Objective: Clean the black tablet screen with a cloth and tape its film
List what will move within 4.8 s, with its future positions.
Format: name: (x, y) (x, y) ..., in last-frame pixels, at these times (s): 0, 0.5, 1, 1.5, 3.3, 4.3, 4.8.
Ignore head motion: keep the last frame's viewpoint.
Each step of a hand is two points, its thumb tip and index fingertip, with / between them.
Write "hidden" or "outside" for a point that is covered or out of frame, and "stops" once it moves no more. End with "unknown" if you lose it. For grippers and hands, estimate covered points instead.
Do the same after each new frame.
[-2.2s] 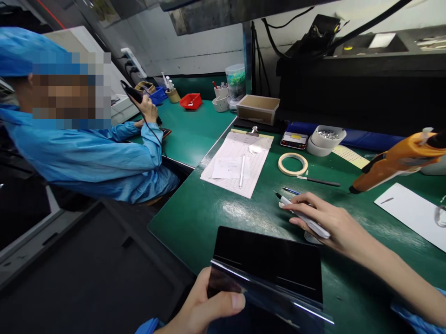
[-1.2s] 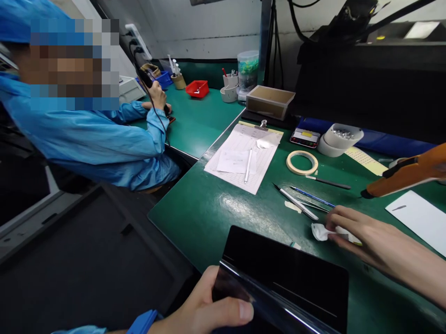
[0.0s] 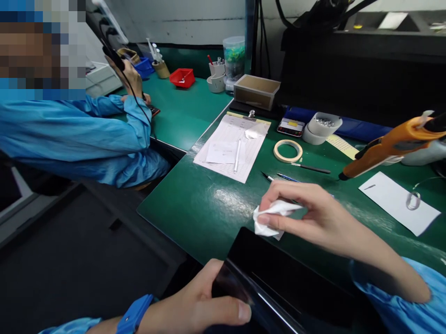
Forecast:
black tablet: (286, 292) (270, 278) (268, 277) (261, 267) (256, 263) (269, 267) (268, 266)
white cleaning cloth: (273, 217) (322, 274) (258, 202) (323, 255) (278, 244) (319, 224) (301, 216)
clear protective film: (258, 302) (250, 290) (245, 285) (245, 277) (246, 271) (249, 275) (255, 273)
left hand: (257, 310)/(251, 301) (252, 308)/(250, 295) (262, 321)/(246, 306) (247, 303)/(245, 286) (252, 296)/(246, 282) (250, 300)/(247, 278) (248, 274)/(239, 256)
right hand: (259, 220)/(268, 219) (320, 280)/(321, 279) (248, 203)/(254, 205) (314, 272)/(326, 270) (257, 251)/(270, 251) (308, 217)/(305, 220) (321, 216)/(311, 208)

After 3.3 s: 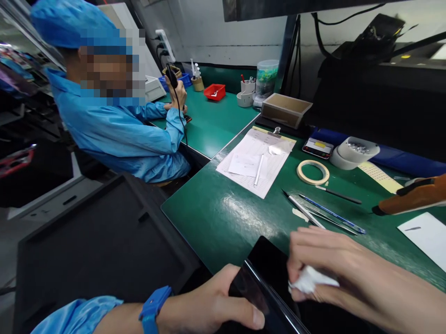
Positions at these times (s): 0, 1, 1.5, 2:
black tablet: (275, 292) (289, 301) (287, 298) (282, 294)
white cleaning cloth: (311, 280) (353, 266) (331, 251) (331, 251)
clear protective film: (265, 299) (267, 304) (272, 303) (278, 294)
left hand: (272, 330)/(263, 310) (268, 333)/(263, 306) (267, 303)/(254, 278) (266, 278)/(257, 274)
right hand: (284, 281)/(292, 283) (338, 254)/(332, 256) (354, 256)/(340, 243) (336, 280)/(329, 274)

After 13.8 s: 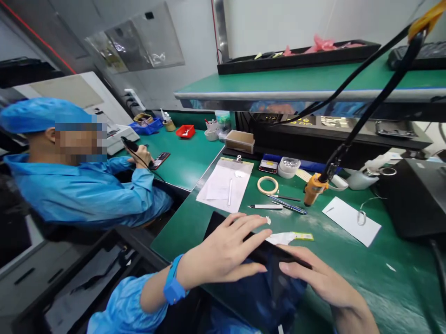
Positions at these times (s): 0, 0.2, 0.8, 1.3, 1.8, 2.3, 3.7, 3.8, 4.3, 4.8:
black tablet: (258, 283) (250, 292) (253, 248) (250, 261) (248, 268) (254, 281) (252, 284) (250, 283) (244, 274) (243, 263)
strip of masking tape: hidden hidden (293, 225) (293, 225) (293, 225) (291, 239) (291, 249) (287, 247) (260, 250) (244, 256)
clear protective film: (258, 283) (250, 292) (253, 248) (250, 261) (248, 268) (254, 281) (257, 279) (256, 277) (257, 249) (249, 247)
left hand: (268, 273)/(268, 237) (277, 284)/(267, 258) (224, 224)/(226, 235) (226, 228)/(230, 209) (227, 244)/(230, 238) (229, 256)/(236, 264) (228, 259)/(230, 259) (232, 253)/(234, 251) (235, 240)/(232, 239) (244, 251)/(241, 243)
right hand: (275, 263)/(268, 263) (270, 272)/(262, 279) (321, 252)/(283, 232) (280, 248)/(274, 264) (278, 255)/(277, 273) (302, 241)/(302, 245) (301, 252)/(300, 255) (299, 251)/(297, 254) (268, 258)/(261, 261) (250, 266)/(245, 263)

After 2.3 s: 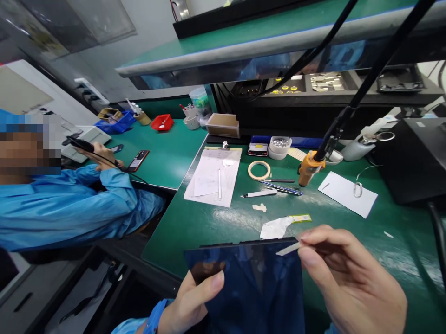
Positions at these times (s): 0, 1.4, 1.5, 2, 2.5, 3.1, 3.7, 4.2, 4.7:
black tablet: (251, 289) (248, 294) (245, 294) (238, 284) (237, 270) (230, 274) (228, 292) (229, 299) (239, 306)
white cleaning cloth: (276, 227) (276, 227) (276, 227) (276, 227) (276, 227) (276, 227) (276, 230) (278, 232) (321, 321)
strip of masking tape: (289, 249) (290, 256) (285, 253) (253, 257) (237, 262) (222, 287) stops
clear protective film: (251, 289) (253, 292) (251, 291) (250, 252) (242, 248) (232, 256) (233, 271) (234, 280) (246, 314)
left hand: (218, 266)/(229, 270) (217, 272)/(223, 264) (219, 265)/(225, 254) (223, 245)/(223, 241) (235, 255)/(233, 244) (221, 252)/(215, 246) (222, 268)/(211, 260) (220, 278)/(212, 269) (227, 307)/(222, 295)
right hand: (302, 240)/(304, 245) (303, 251)/(302, 258) (300, 251)/(298, 258) (263, 263)/(257, 267) (245, 271)/(239, 267) (288, 235)/(284, 233) (278, 224)/(280, 225) (283, 224)/(284, 228) (314, 279)/(310, 289)

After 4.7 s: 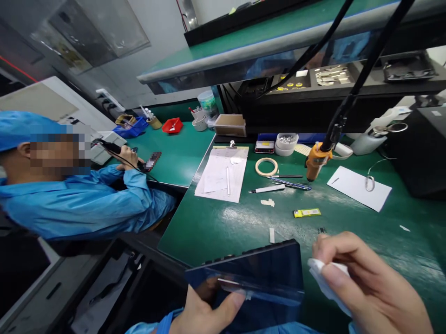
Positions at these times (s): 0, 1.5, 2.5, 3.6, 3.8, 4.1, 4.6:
black tablet: (251, 288) (254, 306) (252, 306) (247, 293) stops
white cleaning cloth: (328, 280) (331, 288) (320, 280) (307, 269) (308, 270) (307, 274) (307, 270)
clear protective film: (258, 295) (265, 320) (262, 319) (257, 306) stops
left hand: (240, 286)/(234, 279) (251, 317)/(258, 305) (244, 316)/(250, 295) (239, 303)/(238, 275) (240, 301)/(240, 275) (226, 296)/(222, 270) (235, 305)/(235, 275)
right hand: (321, 250)/(318, 263) (301, 267)/(299, 272) (310, 262)/(294, 263) (288, 242)/(288, 252) (288, 243)/(289, 254) (285, 249)/(289, 253) (291, 246)/(291, 256)

